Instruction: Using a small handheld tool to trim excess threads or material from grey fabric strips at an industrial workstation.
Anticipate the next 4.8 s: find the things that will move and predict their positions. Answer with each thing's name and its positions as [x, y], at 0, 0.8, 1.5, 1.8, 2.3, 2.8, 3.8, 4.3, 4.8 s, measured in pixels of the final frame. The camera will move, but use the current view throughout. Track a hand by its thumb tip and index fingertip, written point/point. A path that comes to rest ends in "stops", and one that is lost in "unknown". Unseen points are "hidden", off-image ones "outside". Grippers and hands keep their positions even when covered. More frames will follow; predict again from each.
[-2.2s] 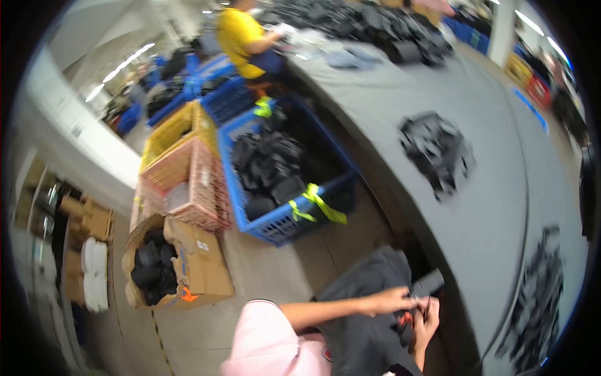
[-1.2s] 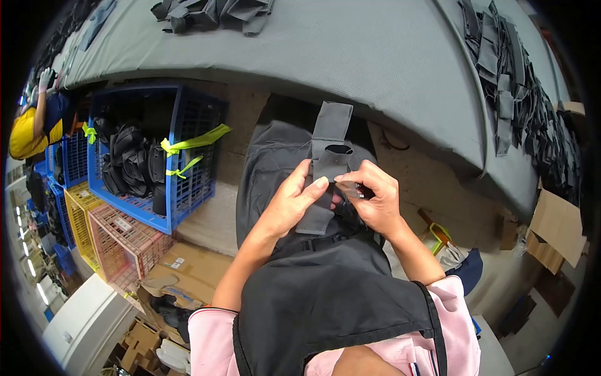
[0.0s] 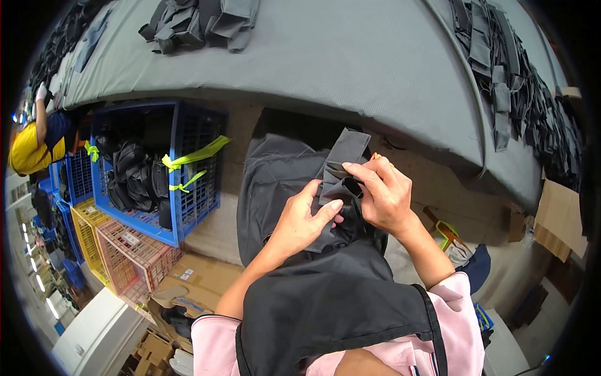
thread snips with orange loop: [366, 171] [352, 175] [361, 176] [370, 180] [364, 179] [352, 220] [325, 221] [335, 226] [352, 238]
grey fabric strip with loops: [338, 183] [338, 189] [321, 185] [323, 184] [329, 188] [284, 151] [298, 154] [302, 154] [313, 167]
left hand: [340, 202]/[337, 190] [339, 206]/[336, 194] [325, 196]/[331, 185] [324, 194]/[333, 188] [330, 199]/[335, 186] [280, 145]/[294, 140] [293, 146]/[306, 140] [294, 143]/[309, 140] [301, 147]/[321, 144]
right hand: [364, 181]/[352, 165] [355, 180]/[353, 164] [363, 183]/[364, 168] [366, 184]/[372, 167] [366, 184]/[368, 171] [354, 223]/[353, 209] [334, 226]/[330, 215] [334, 234]/[328, 210] [345, 235]/[332, 233]

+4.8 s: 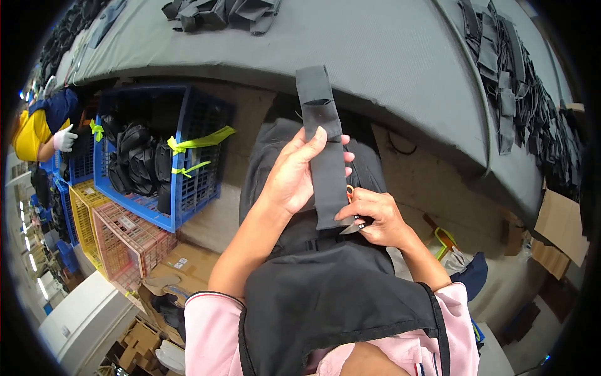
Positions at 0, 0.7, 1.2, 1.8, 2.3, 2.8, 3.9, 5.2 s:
thread snips with orange loop: [358, 225] [364, 208] [365, 161] [360, 168] [364, 171] [365, 184] [370, 181] [368, 178]
grey fabric strip with loops: [325, 149] [334, 147] [334, 165] [323, 159] [332, 170] [344, 186] [334, 170] [333, 174]
left hand: [315, 126]/[334, 127] [309, 129]/[346, 136] [332, 171]/[326, 142] [339, 171]/[320, 179] [342, 184]/[325, 187] [347, 196]/[344, 195] [347, 186]/[341, 183] [340, 174]/[330, 186]
right hand: [351, 221]/[339, 217] [354, 196]/[347, 180] [348, 163]/[360, 169] [358, 176]/[365, 156] [367, 181]/[367, 158] [369, 189]/[354, 181] [369, 189]/[370, 170] [368, 186]/[372, 170]

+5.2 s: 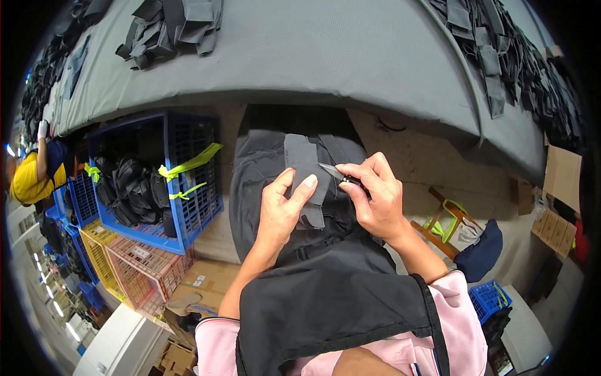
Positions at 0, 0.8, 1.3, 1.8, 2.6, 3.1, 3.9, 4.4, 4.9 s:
thread snips with orange loop: [343, 177] [322, 146] [352, 195] [345, 198] [338, 204] [334, 203] [338, 206] [374, 173] [345, 165]
grey fabric strip with loops: [307, 179] [316, 187] [313, 190] [312, 190] [314, 189] [317, 192] [319, 191] [306, 161] [301, 174]
left hand: [314, 178]/[307, 192] [311, 183]/[322, 179] [309, 169]/[312, 161] [309, 170]/[312, 163] [307, 170]/[298, 193] [310, 171]/[297, 195] [312, 171]/[305, 191] [279, 147]/[310, 157] [321, 187]/[320, 190]
right hand: [345, 184]/[344, 168] [309, 157]/[317, 164] [347, 202]/[352, 184] [342, 205]/[345, 187] [337, 209]/[346, 198] [335, 209]/[344, 198] [335, 211]/[346, 200] [354, 174]/[352, 170] [341, 155]/[332, 160]

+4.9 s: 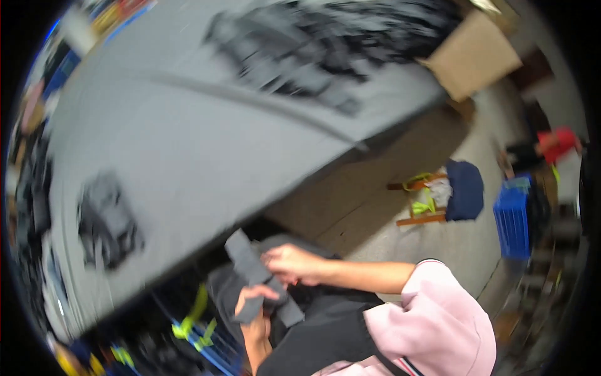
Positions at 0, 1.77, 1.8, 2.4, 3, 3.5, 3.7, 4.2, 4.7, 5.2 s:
thread snips with orange loop: [272, 263] [296, 206] [273, 205] [284, 145] [324, 65] [258, 215] [267, 220] [269, 217] [286, 223] [276, 259]
grey fabric strip with loops: [261, 279] [237, 205] [241, 203] [114, 204] stops
grey fabric strip with loops: hidden hidden hidden [260, 21] [279, 12] [227, 205] [234, 220] [252, 218] [260, 251] [245, 285]
left hand: [261, 294]/[264, 293] [241, 257]/[230, 227] [244, 252]/[231, 224] [147, 237]/[118, 231] [187, 235]/[179, 223] [227, 215]/[225, 184] [243, 235]/[235, 205] [247, 233]/[238, 218] [236, 220]/[245, 235] [230, 247]/[251, 263]
right hand: [264, 260]/[262, 266] [251, 214]/[247, 203] [258, 211]/[255, 199] [270, 141]/[272, 152] [294, 40]/[307, 18] [240, 236]/[240, 211] [249, 243]/[245, 225] [272, 223]/[257, 209] [276, 237]/[272, 222] [280, 261]/[270, 248]

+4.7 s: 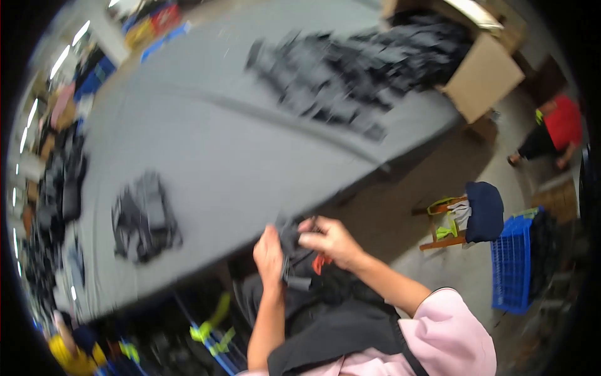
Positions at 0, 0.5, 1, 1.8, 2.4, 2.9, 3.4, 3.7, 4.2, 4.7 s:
thread snips with orange loop: [315, 231] [305, 259] [301, 258] [299, 264] [300, 269] [303, 271] [303, 271] [319, 268] [309, 258] [314, 275]
grey fabric strip with loops: [293, 249] [278, 277] [283, 275] [283, 280] [284, 281] [286, 283] [286, 283] [287, 273] [279, 259] [283, 257]
left hand: [271, 227]/[278, 241] [265, 250]/[281, 267] [272, 249]/[286, 266] [273, 254]/[289, 268] [273, 255]/[288, 270] [276, 256]/[288, 273] [277, 256]/[286, 275] [284, 261]/[290, 270] [296, 280]/[279, 258] [301, 284]/[283, 258]
right hand: [305, 243]/[302, 231] [309, 262]/[301, 249] [310, 263]/[299, 253] [310, 268]/[300, 259] [311, 274]/[300, 263] [313, 273]/[303, 263] [314, 275]/[304, 265] [318, 275]/[307, 258] [302, 266]/[299, 262] [324, 275]/[319, 267]

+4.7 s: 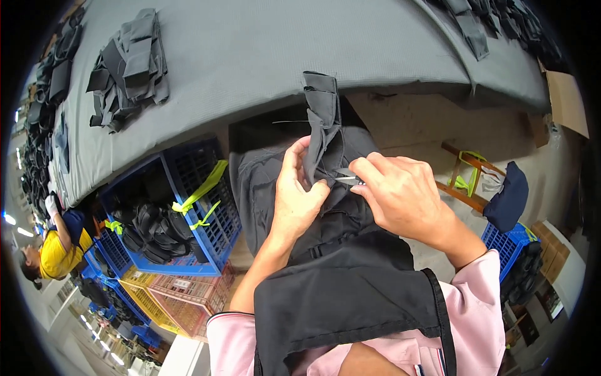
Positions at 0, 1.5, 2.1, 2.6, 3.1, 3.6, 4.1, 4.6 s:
thread snips with orange loop: [351, 180] [337, 174] [327, 202] [323, 204] [326, 204] [321, 179] [353, 182] [355, 178]
grey fabric strip with loops: [322, 141] [290, 141] [286, 144] [288, 145] [290, 145] [294, 142] [291, 143] [302, 151]
left hand: [324, 183]/[311, 138] [275, 144]/[303, 130] [265, 142]/[295, 127] [270, 145]/[298, 130] [271, 146]/[301, 133] [279, 154]/[305, 137] [273, 153]/[299, 139] [280, 156]/[307, 145]
right hand: [364, 186]/[365, 172] [332, 184]/[337, 166] [334, 208]/[335, 192] [332, 211]/[333, 197] [333, 210]/[335, 198] [328, 186]/[326, 168] [349, 185]/[354, 173] [349, 180]/[354, 168]

